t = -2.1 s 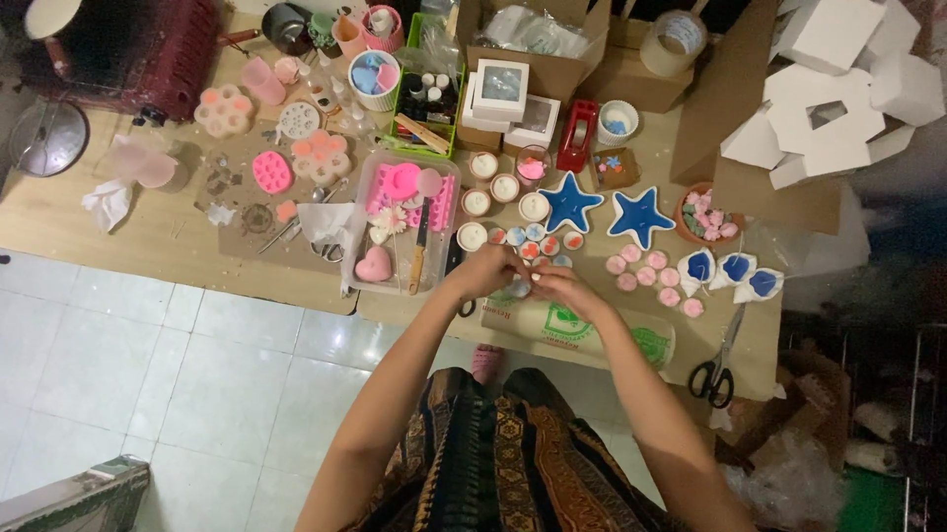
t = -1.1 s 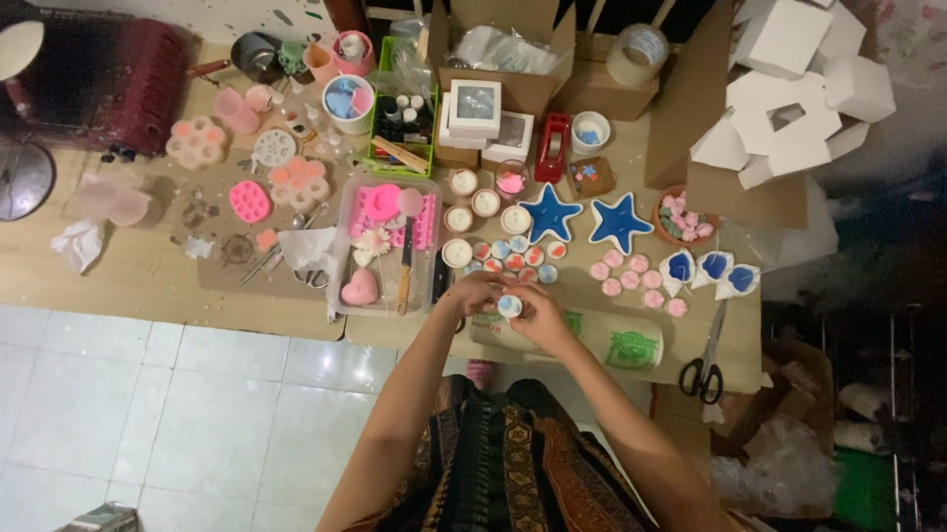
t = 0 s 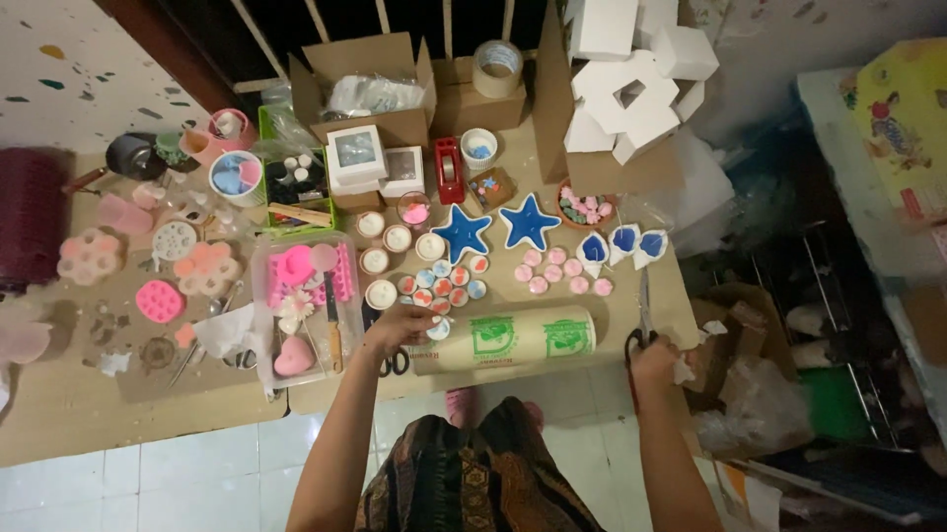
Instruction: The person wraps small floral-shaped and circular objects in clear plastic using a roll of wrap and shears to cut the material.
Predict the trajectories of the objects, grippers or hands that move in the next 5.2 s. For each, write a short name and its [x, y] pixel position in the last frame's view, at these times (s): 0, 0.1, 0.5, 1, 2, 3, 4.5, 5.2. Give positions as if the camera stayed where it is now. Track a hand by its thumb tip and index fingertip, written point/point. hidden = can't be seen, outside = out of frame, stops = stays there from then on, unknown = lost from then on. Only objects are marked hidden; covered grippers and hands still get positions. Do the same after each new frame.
large black-handled shears: [644, 325] [644, 328] [591, 414] [486, 382] [492, 356] [486, 335] [695, 175] [695, 175]
round white tealight with blue flowers: [438, 328] [437, 327] [446, 319] [447, 319] [441, 313] [444, 286] [515, 247] [521, 251]
left hand: [436, 319]/[438, 319] [435, 319]/[436, 318] [442, 310]/[447, 309] [442, 310]/[445, 308] [440, 307]/[441, 303] [443, 278]/[444, 279] [494, 232]/[513, 232] [530, 279]/[534, 228]
right hand: [634, 345]/[659, 340] [636, 349]/[656, 350] [597, 409]/[583, 422] [515, 376]/[496, 415] [534, 371]/[535, 345] [510, 364]/[515, 342] [532, 266]/[534, 266] [536, 248]/[545, 240]

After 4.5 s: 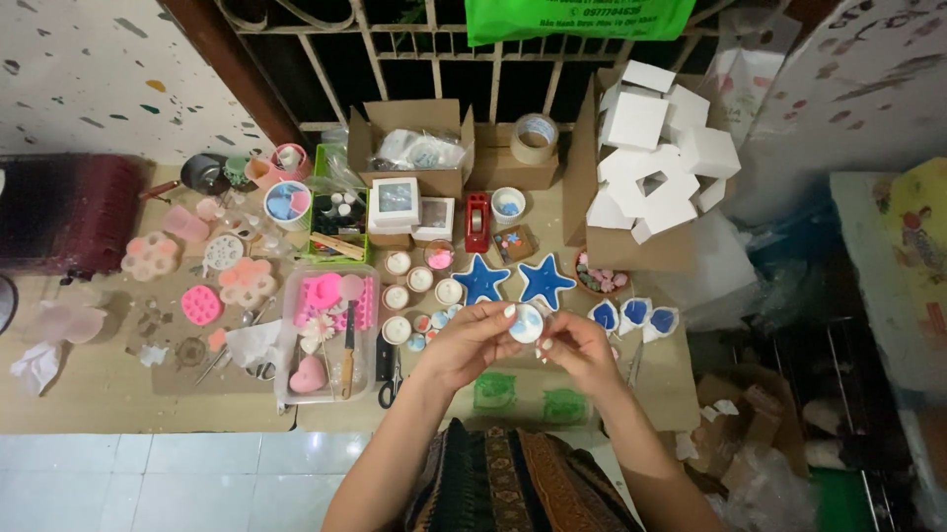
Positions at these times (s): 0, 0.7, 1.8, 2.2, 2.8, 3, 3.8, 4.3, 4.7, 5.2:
round white tealight with blue flowers: [525, 324] [526, 331] [517, 336] [530, 335] [539, 333] [547, 323] [530, 330] [526, 330] [530, 347] [524, 311]
left hand: [507, 309]/[525, 311] [530, 362]/[541, 316] [526, 364]/[531, 318] [537, 366]/[535, 314] [540, 362]/[543, 275] [541, 331]/[521, 263] [527, 333]/[515, 281] [526, 334]/[512, 277] [526, 351]/[541, 329] [515, 307]/[517, 306]
right hand: [539, 343]/[541, 344] [542, 330]/[551, 325] [557, 336]/[557, 333] [549, 332]/[538, 320] [541, 365]/[542, 312] [535, 343]/[554, 310] [556, 310]/[546, 312] [548, 312]/[539, 309] [537, 335]/[521, 342] [518, 329]/[518, 296]

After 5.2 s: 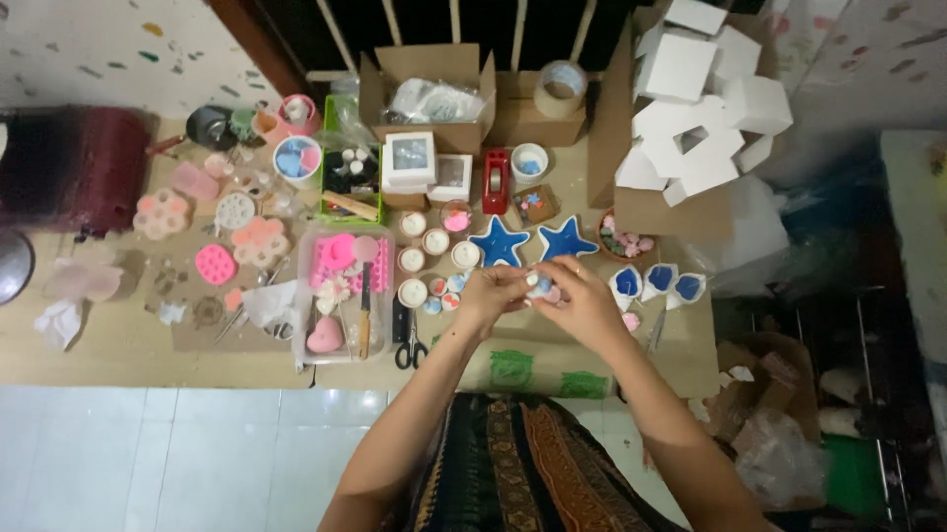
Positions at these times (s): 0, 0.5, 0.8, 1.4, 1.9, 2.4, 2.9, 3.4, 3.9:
roll of plastic wrap with green print: [530, 372] [530, 372] [530, 372] [515, 359] [516, 367] [521, 376] stops
round white tealight with blue flowers: [540, 285] [532, 278] [525, 273] stops
left hand: [529, 279]/[530, 277] [417, 328]/[427, 328] [420, 349]/[415, 342] [430, 338]/[427, 350] [446, 340]/[430, 325] [473, 342]/[472, 333] [479, 342]/[480, 335] [478, 336]/[479, 336] [485, 371]/[484, 366]
right hand: [533, 304]/[533, 269] [529, 291]/[533, 271] [533, 279]/[529, 269] [508, 381]/[502, 337] [487, 346]/[486, 343] [494, 346]/[491, 342] [491, 334]/[489, 328] [511, 346]/[507, 338] [490, 314]/[502, 291]

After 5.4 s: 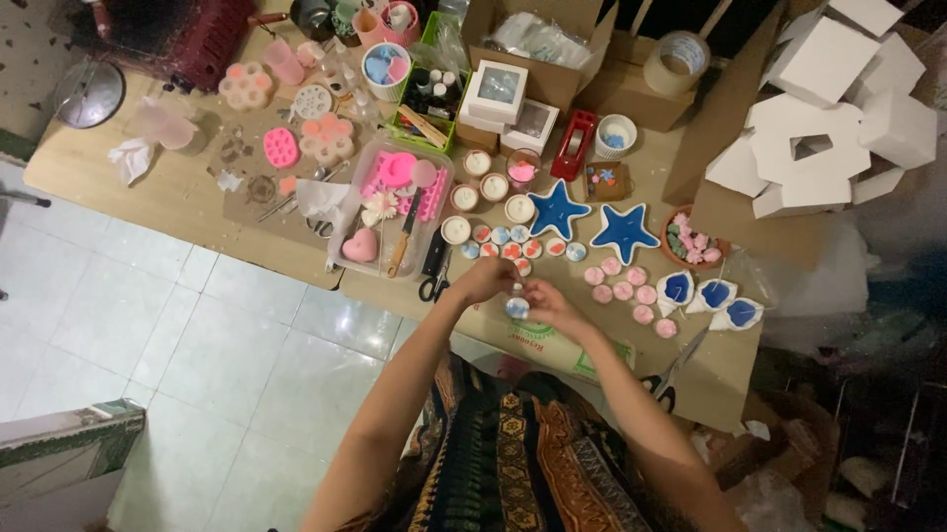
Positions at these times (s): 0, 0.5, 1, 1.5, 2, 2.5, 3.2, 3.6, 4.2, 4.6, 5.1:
large black-handled shears: [669, 377] [669, 377] [669, 377] [682, 389] [640, 433] [538, 405] [562, 391] [541, 403] [552, 405] [704, 421] [729, 389]
round white tealight with blue flowers: [516, 307] [521, 309] [530, 318] [521, 327] [523, 328] [526, 323] [523, 325] [521, 325] [535, 318] [609, 306] [659, 275]
left hand: [511, 286]/[516, 281] [516, 297]/[525, 289] [521, 313]/[529, 305] [524, 315]/[525, 315] [526, 317]/[527, 319] [528, 311]/[530, 313] [526, 319]/[529, 314] [527, 315]/[529, 311] [536, 304]/[538, 302] [587, 291]/[596, 291] [631, 253]/[645, 257]
right hand: [522, 312]/[515, 298] [518, 321]/[520, 295] [527, 329]/[529, 303] [652, 402]/[665, 397] [625, 441]/[617, 444] [553, 418]/[516, 427] [573, 421]/[597, 399] [549, 427]/[570, 405] [541, 426]/[554, 417] [670, 418]/[679, 441] [685, 321]/[682, 298]

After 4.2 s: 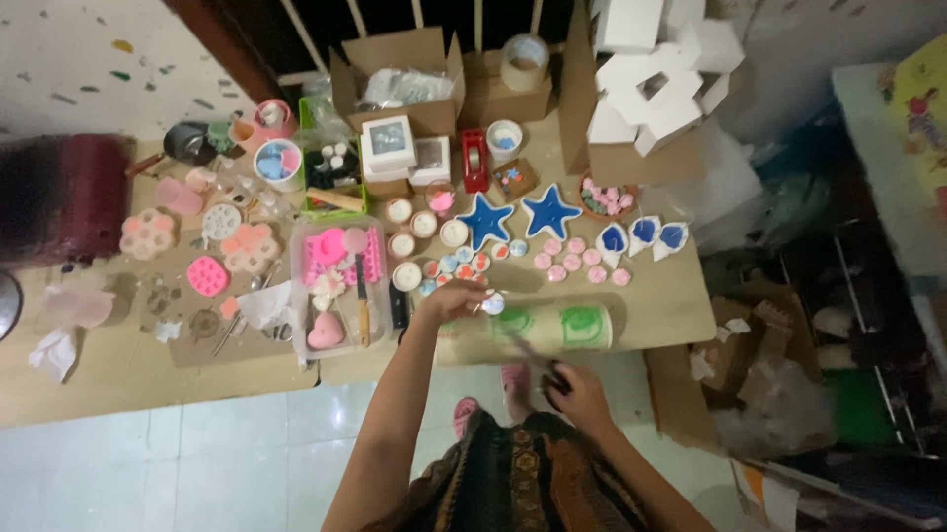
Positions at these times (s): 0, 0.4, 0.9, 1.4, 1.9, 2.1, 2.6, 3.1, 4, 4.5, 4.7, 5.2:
large black-handled shears: [539, 362] [660, 315] [625, 244] stops
round white tealight with blue flowers: [493, 303] [534, 261] [546, 219] [532, 219] [526, 219] [525, 229] [519, 242] [530, 262] [534, 229] [533, 220] [531, 223] [527, 236]
left hand: [489, 293]/[490, 292] [520, 255]/[528, 253] [532, 202]/[545, 201] [508, 194]/[526, 197] [512, 201]/[524, 188] [532, 249]/[533, 195] [532, 266]/[532, 209] [536, 274]/[528, 226] [541, 246]/[538, 182] [525, 220]/[507, 169] [524, 228]/[495, 167] [530, 239]/[499, 175]
right hand: [542, 392]/[549, 378] [640, 332]/[656, 347] [598, 236]/[589, 222] [552, 226]/[551, 225] [536, 223]/[530, 200] [528, 233]/[546, 221] [576, 222]/[578, 202] [568, 219]/[555, 231] [536, 257]/[548, 197] [533, 242]/[554, 208] [551, 209]/[550, 175] [542, 199]/[540, 199]

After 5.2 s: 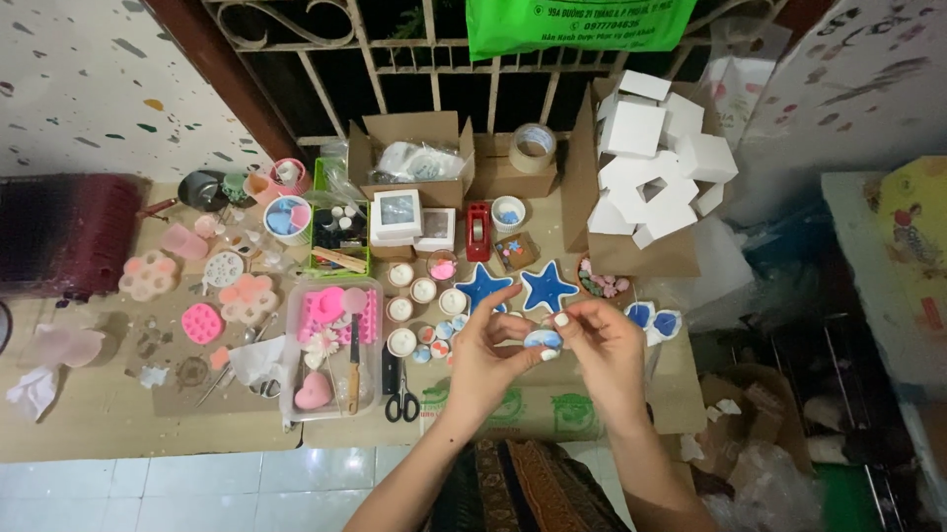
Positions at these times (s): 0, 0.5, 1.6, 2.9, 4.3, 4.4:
roll of plastic wrap with green print: [518, 408] [518, 408] [518, 408] [509, 411] [501, 422] [501, 422]
round white tealight with blue flowers: [542, 341] [543, 348] [529, 333] [510, 349] stops
left hand: [547, 355]/[520, 289] [547, 357]/[532, 297] [528, 334]/[522, 309] [430, 421]/[418, 417] [556, 411]/[554, 395] [547, 437]/[554, 396]
right hand: [561, 318]/[559, 315] [554, 315]/[548, 316] [526, 352]/[523, 321] [552, 391]/[550, 384] [583, 400]/[579, 394] [582, 404]/[580, 396]

